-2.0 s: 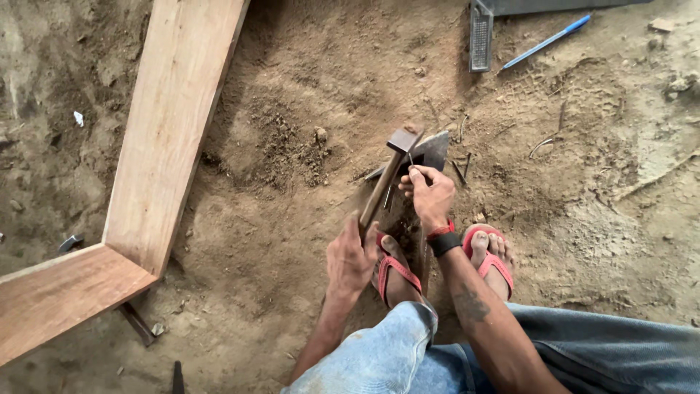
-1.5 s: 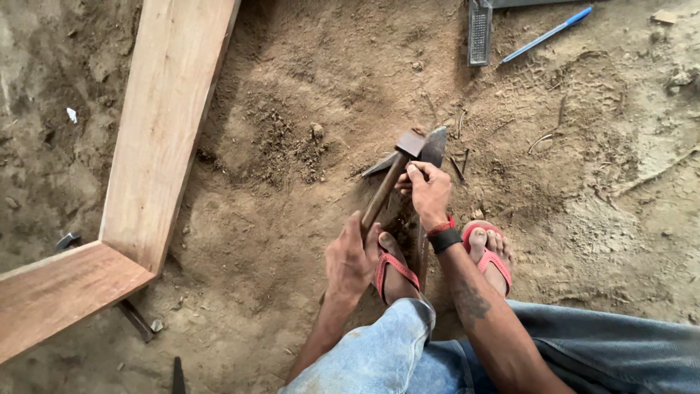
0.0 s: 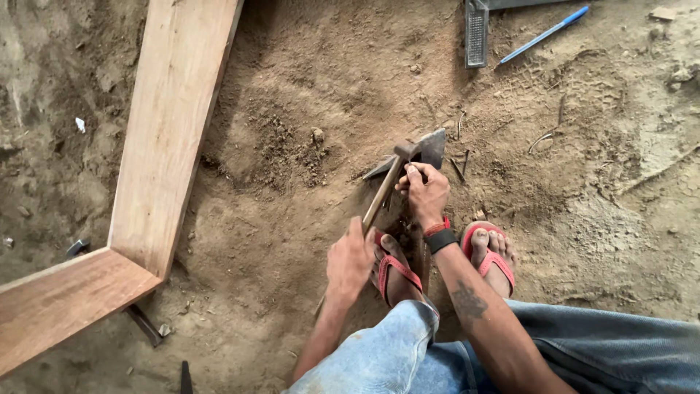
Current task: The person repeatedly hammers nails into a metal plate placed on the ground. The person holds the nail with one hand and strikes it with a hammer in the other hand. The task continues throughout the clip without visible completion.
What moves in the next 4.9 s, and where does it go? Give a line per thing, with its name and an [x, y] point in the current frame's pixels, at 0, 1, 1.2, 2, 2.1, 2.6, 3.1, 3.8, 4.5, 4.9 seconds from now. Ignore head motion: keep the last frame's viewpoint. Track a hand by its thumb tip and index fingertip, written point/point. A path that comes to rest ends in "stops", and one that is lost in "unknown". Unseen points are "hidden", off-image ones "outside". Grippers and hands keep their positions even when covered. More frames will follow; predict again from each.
wooden-handled hammer: [382, 194] [373, 187] [372, 183] [372, 174] [379, 182] [386, 196] [378, 195] [363, 179] [378, 188] [370, 188]
left hand: [375, 228]/[360, 222] [368, 221]/[357, 220] [364, 228]/[355, 220] [365, 221]/[352, 218] [370, 229]/[361, 221] [370, 231]/[362, 223] [371, 224]/[360, 215] [361, 221]/[348, 222] stops

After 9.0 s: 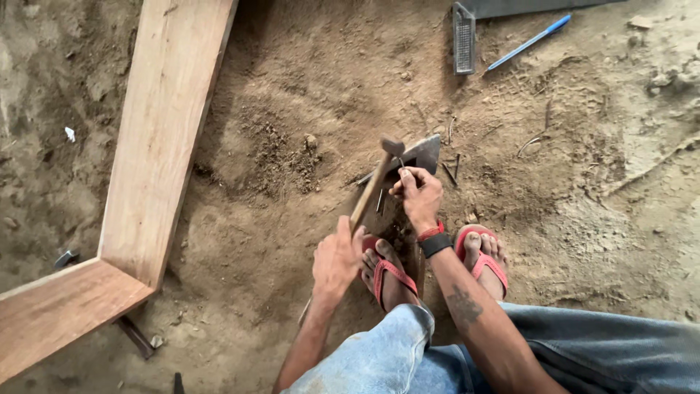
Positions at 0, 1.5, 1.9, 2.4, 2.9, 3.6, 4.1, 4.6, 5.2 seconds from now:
wooden-handled hammer: [370, 190] [377, 199] [377, 205] [377, 202] [372, 199] [374, 204] [376, 200] [369, 194] [369, 192]
left hand: [365, 225]/[350, 225] [370, 234]/[355, 222] [372, 239]/[357, 228] [367, 238]/[353, 228] [362, 234]/[348, 230] [367, 237]/[353, 225] [365, 235]/[352, 231] stops

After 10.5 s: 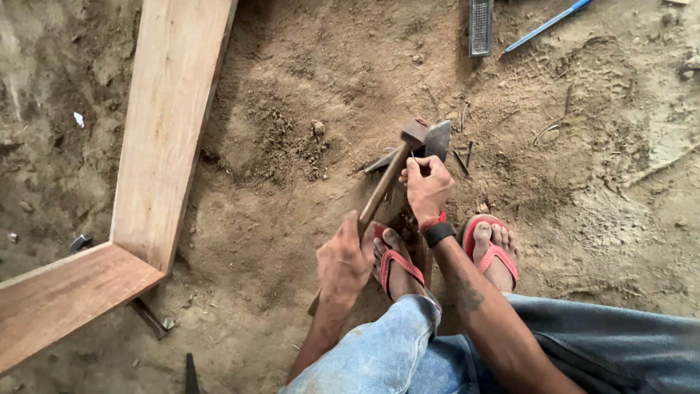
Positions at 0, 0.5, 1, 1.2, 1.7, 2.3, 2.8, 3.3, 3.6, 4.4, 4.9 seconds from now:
wooden-handled hammer: [384, 184] [386, 184] [382, 179] [384, 183] [379, 180] [376, 178] [378, 179] [377, 173] [373, 176] [373, 176] [368, 172]

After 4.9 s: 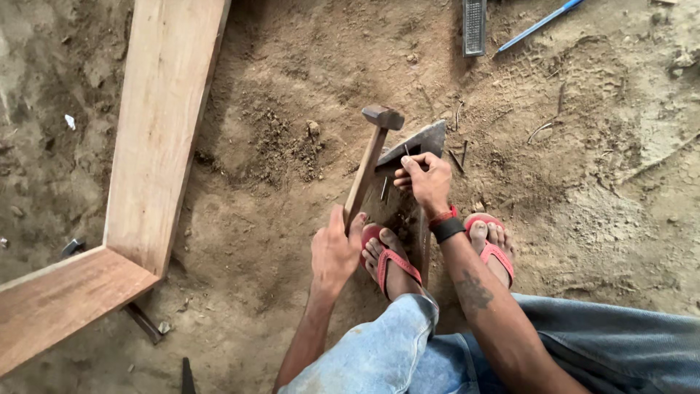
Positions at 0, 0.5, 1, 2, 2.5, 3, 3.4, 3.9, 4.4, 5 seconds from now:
wooden-handled hammer: [364, 172] [376, 174] [380, 181] [375, 177] [376, 178] [377, 181] [373, 180] [363, 170] [368, 178] [374, 177]

